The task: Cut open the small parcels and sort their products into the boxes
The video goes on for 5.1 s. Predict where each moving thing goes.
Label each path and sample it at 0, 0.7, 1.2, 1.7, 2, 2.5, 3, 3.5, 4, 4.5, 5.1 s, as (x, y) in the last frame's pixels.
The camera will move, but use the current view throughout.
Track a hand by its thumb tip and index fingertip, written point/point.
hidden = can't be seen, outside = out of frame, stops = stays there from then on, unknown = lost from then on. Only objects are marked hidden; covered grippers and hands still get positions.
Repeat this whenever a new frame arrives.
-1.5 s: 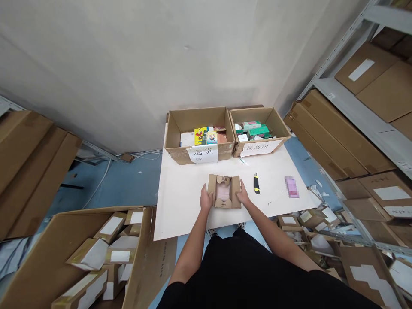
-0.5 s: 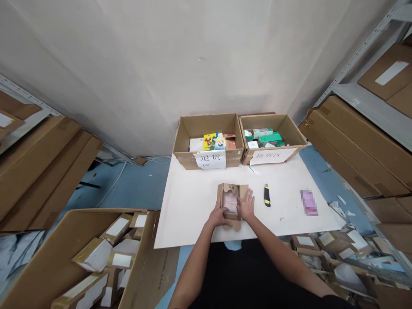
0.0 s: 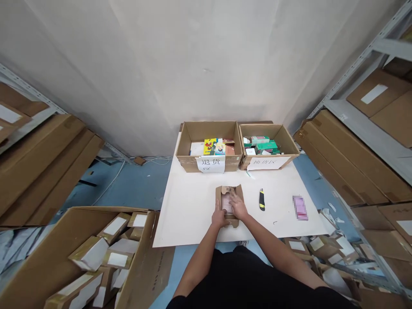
small open cardboard box: (229, 204) (230, 201) (231, 202) (230, 201) (218, 199) (196, 198) stops
flat pink product packet: hidden hidden hidden hidden (232, 194) (229, 203) (231, 202) (231, 201) (231, 203) (231, 203) (246, 195)
translucent white wrapping sleeve: (227, 203) (227, 203) (227, 200) (226, 203) (230, 192) (227, 199) (229, 199) (231, 199) (249, 216) stops
left hand: (230, 225)/(226, 215) (232, 222)/(228, 214) (231, 222)/(228, 215) (230, 221)/(227, 215) (217, 216)/(217, 216) (190, 213)/(191, 209) (223, 213)/(227, 212) (232, 219)/(235, 209) (212, 218)/(211, 213) (228, 212)/(227, 209) (243, 202)/(241, 200)
right hand: (233, 206)/(227, 203) (231, 189)/(228, 181) (226, 205)/(225, 194) (229, 199)/(227, 197) (235, 186)/(233, 184) (233, 204)/(234, 195) (227, 210)/(224, 200) (245, 220)/(243, 211) (236, 223)/(231, 211) (234, 223)/(229, 212) (253, 199)/(249, 192)

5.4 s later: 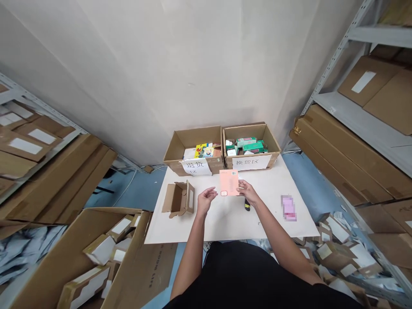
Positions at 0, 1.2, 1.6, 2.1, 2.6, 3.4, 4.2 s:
flat pink product packet: (229, 182) (225, 173) (228, 179) (227, 170) (229, 174) (221, 166) (209, 142)
left hand: (217, 194)/(215, 188) (231, 186)/(229, 178) (224, 186)/(222, 179) (230, 182)/(229, 175) (226, 181)/(224, 173) (217, 172)/(216, 166) (198, 146)/(197, 145)
right hand: (236, 189)/(235, 183) (231, 194)/(226, 186) (235, 185)/(234, 178) (233, 185)/(230, 178) (238, 180)/(236, 174) (229, 169)/(229, 162) (216, 142)/(218, 139)

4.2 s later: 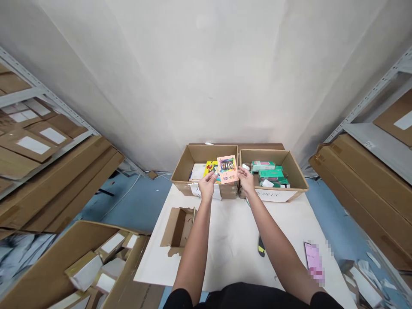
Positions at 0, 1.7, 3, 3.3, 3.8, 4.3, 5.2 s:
small open cardboard box: (180, 229) (180, 229) (192, 238) (192, 237) (201, 241) outside hidden
translucent white wrapping sleeve: (229, 247) (243, 237) hidden (191, 240) (201, 241) outside hidden
left hand: (216, 174)/(214, 171) (239, 254)/(239, 251) (184, 266)/(186, 257) (185, 272)/(188, 258) (191, 272)/(194, 258) outside unknown

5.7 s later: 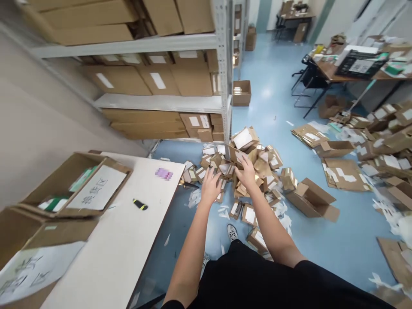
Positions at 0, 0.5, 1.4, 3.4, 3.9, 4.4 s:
left hand: (220, 181)/(222, 173) (133, 247)/(128, 237) outside unknown
right hand: (237, 167)/(237, 157) (146, 226)/(135, 214) outside unknown

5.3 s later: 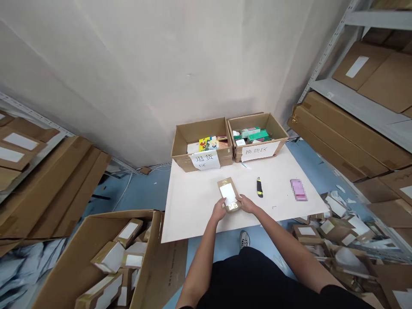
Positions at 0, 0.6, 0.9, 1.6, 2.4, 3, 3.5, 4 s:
small taped parcel with white label: (229, 195) (229, 192) (229, 192) (230, 194) (229, 193) (229, 193) (231, 192) (238, 191)
black and yellow utility knife: (259, 187) (259, 184) (256, 185) (248, 188) (232, 187) (240, 205) (245, 209) (264, 209)
left hand: (227, 207)/(227, 196) (224, 200)/(222, 182) (224, 201)/(222, 184) (229, 203)/(225, 185) (230, 203)/(227, 184) (230, 201)/(225, 184) (231, 200)/(225, 184) (241, 199)/(229, 188)
right hand: (240, 206)/(234, 196) (263, 190)/(260, 182) unknown

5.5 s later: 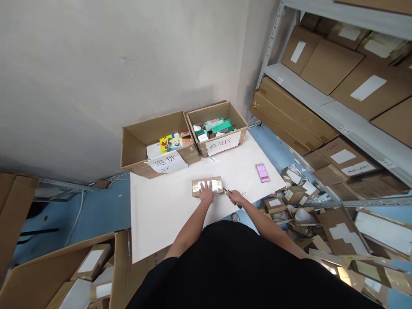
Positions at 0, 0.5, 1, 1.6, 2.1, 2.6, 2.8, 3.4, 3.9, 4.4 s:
small taped parcel with white label: (207, 186) (205, 188) (207, 188) (199, 191) (189, 191) stops
black and yellow utility knife: (232, 197) (228, 194) (222, 196) (215, 188) (209, 178) (211, 191) (210, 191) (213, 195) (210, 191) (211, 194)
left hand: (215, 190)/(210, 181) (215, 192)/(209, 182) (200, 190)/(198, 181) (191, 200)/(193, 187) (192, 207)/(191, 194) (192, 196)/(189, 187) (192, 195)/(189, 187) (192, 195)/(189, 187) (191, 195)/(189, 187) (196, 195)/(192, 187)
right hand: (226, 191)/(230, 197) (221, 187)/(226, 193) (214, 192)/(219, 194) (207, 190)/(214, 190) (201, 182)/(208, 179) (206, 185)/(209, 192) (204, 186)/(207, 192) (205, 188)/(210, 194) (204, 184)/(208, 190) (205, 189)/(210, 193)

